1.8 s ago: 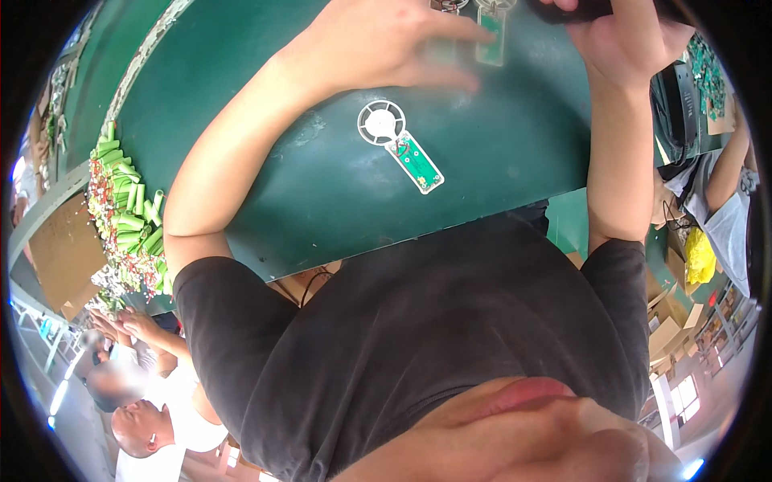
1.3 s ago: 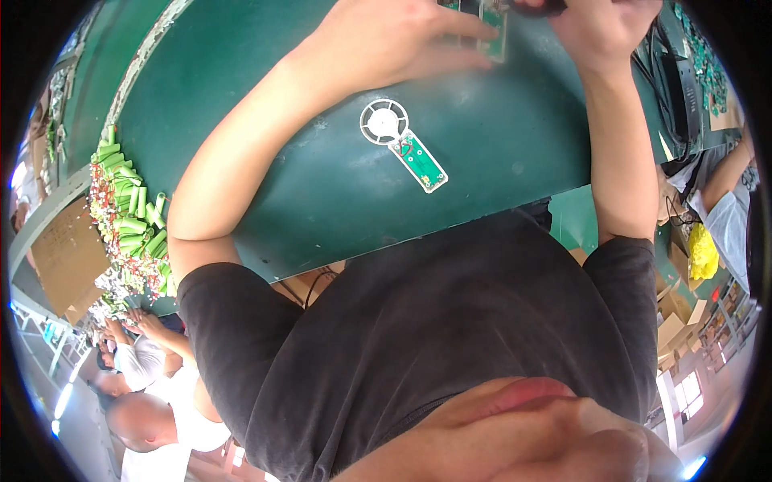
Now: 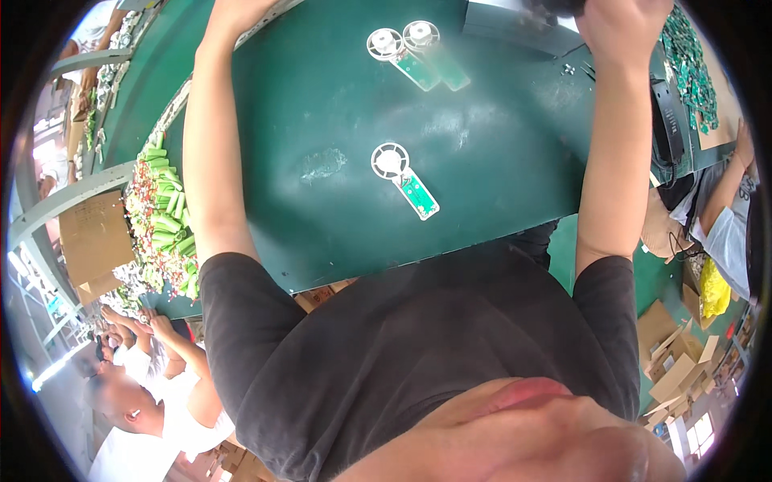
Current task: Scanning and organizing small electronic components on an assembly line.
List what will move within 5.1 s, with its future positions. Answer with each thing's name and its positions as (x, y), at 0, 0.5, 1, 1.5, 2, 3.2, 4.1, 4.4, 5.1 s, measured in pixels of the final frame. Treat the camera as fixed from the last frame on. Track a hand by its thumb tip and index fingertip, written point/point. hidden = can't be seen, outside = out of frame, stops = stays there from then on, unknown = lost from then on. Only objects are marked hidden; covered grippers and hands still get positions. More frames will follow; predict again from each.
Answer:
black electric screwdriver: (564, 6) (585, 0) (533, 17) (508, 22) outside (549, 9) outside outside outside
white fan housing with circuit board: (435, 54) (432, 63) (437, 70) (436, 68) hidden hidden hidden hidden hidden
left hand: outside (453, 95)/(434, 26) (444, 110)/(441, 81) (443, 111)/(439, 79) outside (460, 112)/(454, 81) outside outside outside

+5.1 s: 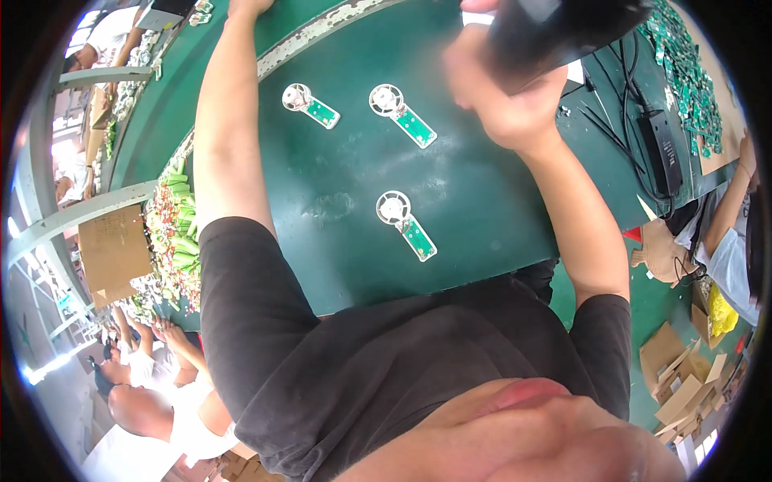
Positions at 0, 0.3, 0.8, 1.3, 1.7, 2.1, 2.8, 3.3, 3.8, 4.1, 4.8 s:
black electric screwdriver: (561, 30) (668, 74) (537, 86) (538, 80) (531, 84) (523, 89) (498, 87) (611, 41) (650, 56) (616, 57) (535, 73)
white fan housing with circuit board: hidden hidden (463, 104) (463, 112) (461, 117) (461, 123) (461, 128) (427, 85) hidden hidden hidden
white fan housing with circuit board: hidden hidden hidden hidden hidden hidden hidden hidden hidden (426, 47) (455, 126)
left hand: outside (333, 8)/outside (452, 134)/(459, 114) (463, 150)/(462, 118) (451, 153)/(459, 131) (450, 156)/(461, 140) (453, 156)/(460, 139) (423, 109)/(427, 78) (292, 4)/outside (438, 55)/(421, 26) (461, 160)/(464, 128)

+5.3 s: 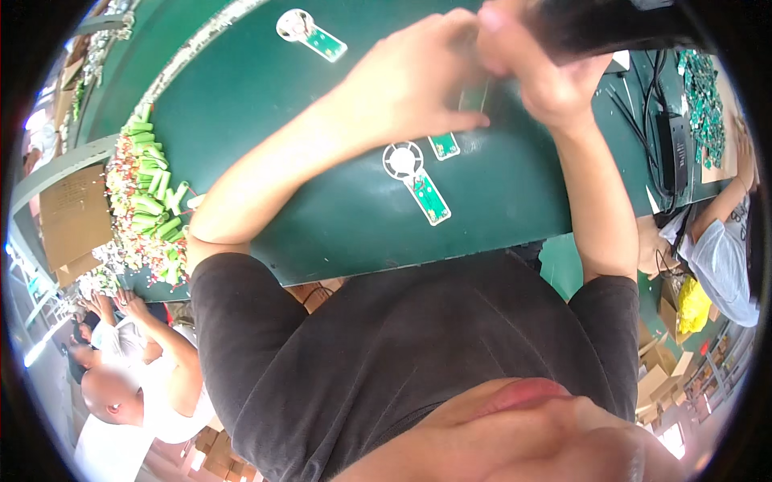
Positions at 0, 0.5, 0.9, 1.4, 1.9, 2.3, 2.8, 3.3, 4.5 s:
black electric screwdriver: (597, 24) (670, 43) hidden (623, 63) (593, 48) (593, 36) (584, 6) outside (620, 45)
white fan housing with circuit board: hidden hidden hidden (477, 60) (479, 69) (477, 66) (479, 83) (469, 84) hidden
left hand: (483, 116)/(485, 79) outside outside (459, 81)/(483, 79) (471, 107)/(478, 83) (468, 105)/(478, 83) (465, 100)/(474, 74) (458, 103)/(461, 74) (484, 56)/(469, 23)
right hand: (491, 20)/outside outside unknown

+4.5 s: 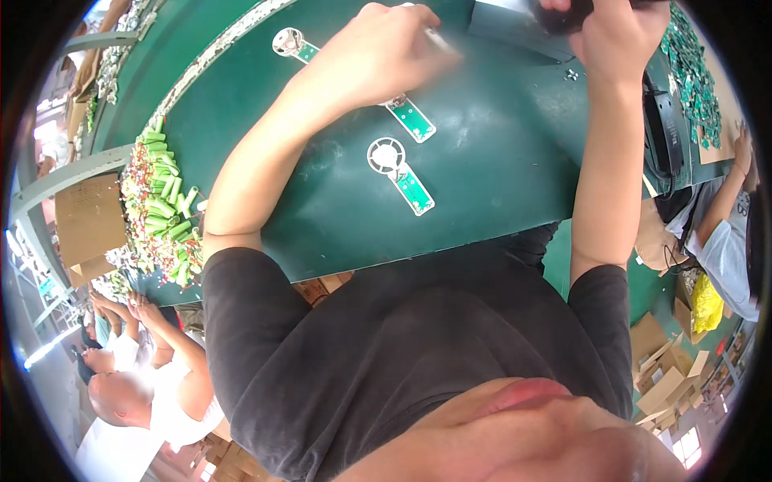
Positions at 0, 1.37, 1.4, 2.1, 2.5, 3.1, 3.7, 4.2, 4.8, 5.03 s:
black electric screwdriver: (564, 14) (534, 21) (534, 21) outside outside (545, 29) (485, 47) (609, 7) (560, 18) (568, 29)
white fan housing with circuit board: (434, 39) (446, 69) (445, 69) outside hidden hidden hidden hidden hidden hidden
white fan housing with circuit board: hidden hidden hidden hidden outside (463, 66) (460, 75) (416, 16) hidden hidden
left hand: (451, 55)/(436, 26) (443, 100)/(441, 78) (443, 100)/(441, 79) outside outside (462, 107)/(458, 82) (463, 109)/(455, 91) (420, 43)/(414, 25) outside (450, 59)/(456, 31)

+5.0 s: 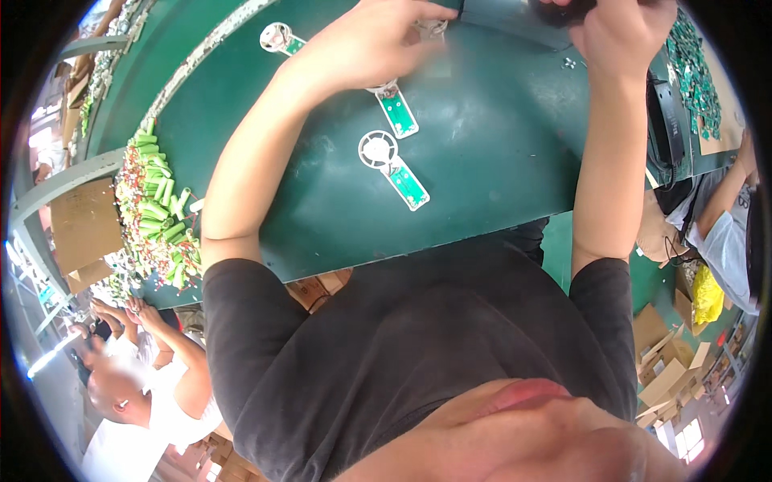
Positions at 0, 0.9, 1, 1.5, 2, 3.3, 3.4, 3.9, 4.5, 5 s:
black electric screwdriver: (564, 11) (461, 30) (467, 30) (455, 30) outside outside outside (486, 30) (476, 37) outside
white fan housing with circuit board: (433, 39) (436, 59) (444, 58) (439, 59) (439, 55) hidden hidden hidden hidden hidden
white fan housing with circuit board: hidden hidden hidden hidden hidden (442, 53) (449, 56) (450, 56) (453, 62) (454, 66)
left hand: (442, 46)/(449, 19) (436, 60)/(445, 27) (439, 57)/(450, 21) (440, 61)/(443, 20) (443, 58)/(444, 25) (410, 35)/(444, 20) (438, 50)/(458, 23) (456, 101)/(449, 78) (455, 97)/(450, 80) (460, 98)/(456, 77)

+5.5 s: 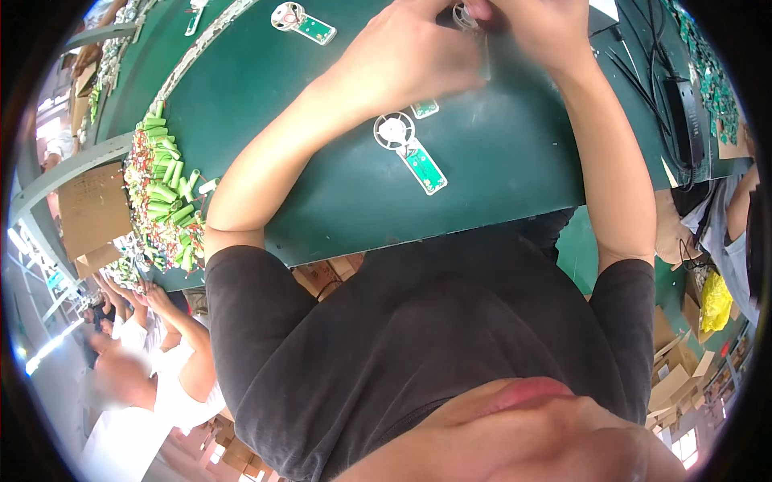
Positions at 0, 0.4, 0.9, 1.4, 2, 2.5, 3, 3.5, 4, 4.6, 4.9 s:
black electric screwdriver: (501, 14) (505, 18) (495, 17) (505, 22) (504, 25) outside outside outside outside hidden hidden
white fan housing with circuit board: hidden hidden hidden hidden hidden hidden hidden (186, 29) (189, 35) (199, 54) (214, 83)
left hand: (478, 78)/(475, 56) (477, 76)/(476, 54) (476, 81)/(474, 57) (477, 80)/(474, 58) (478, 79)/(475, 59) (477, 79)/(473, 59) outside (184, 31)/(182, 19) outside (334, 12)/outside (478, 81)/(476, 52)

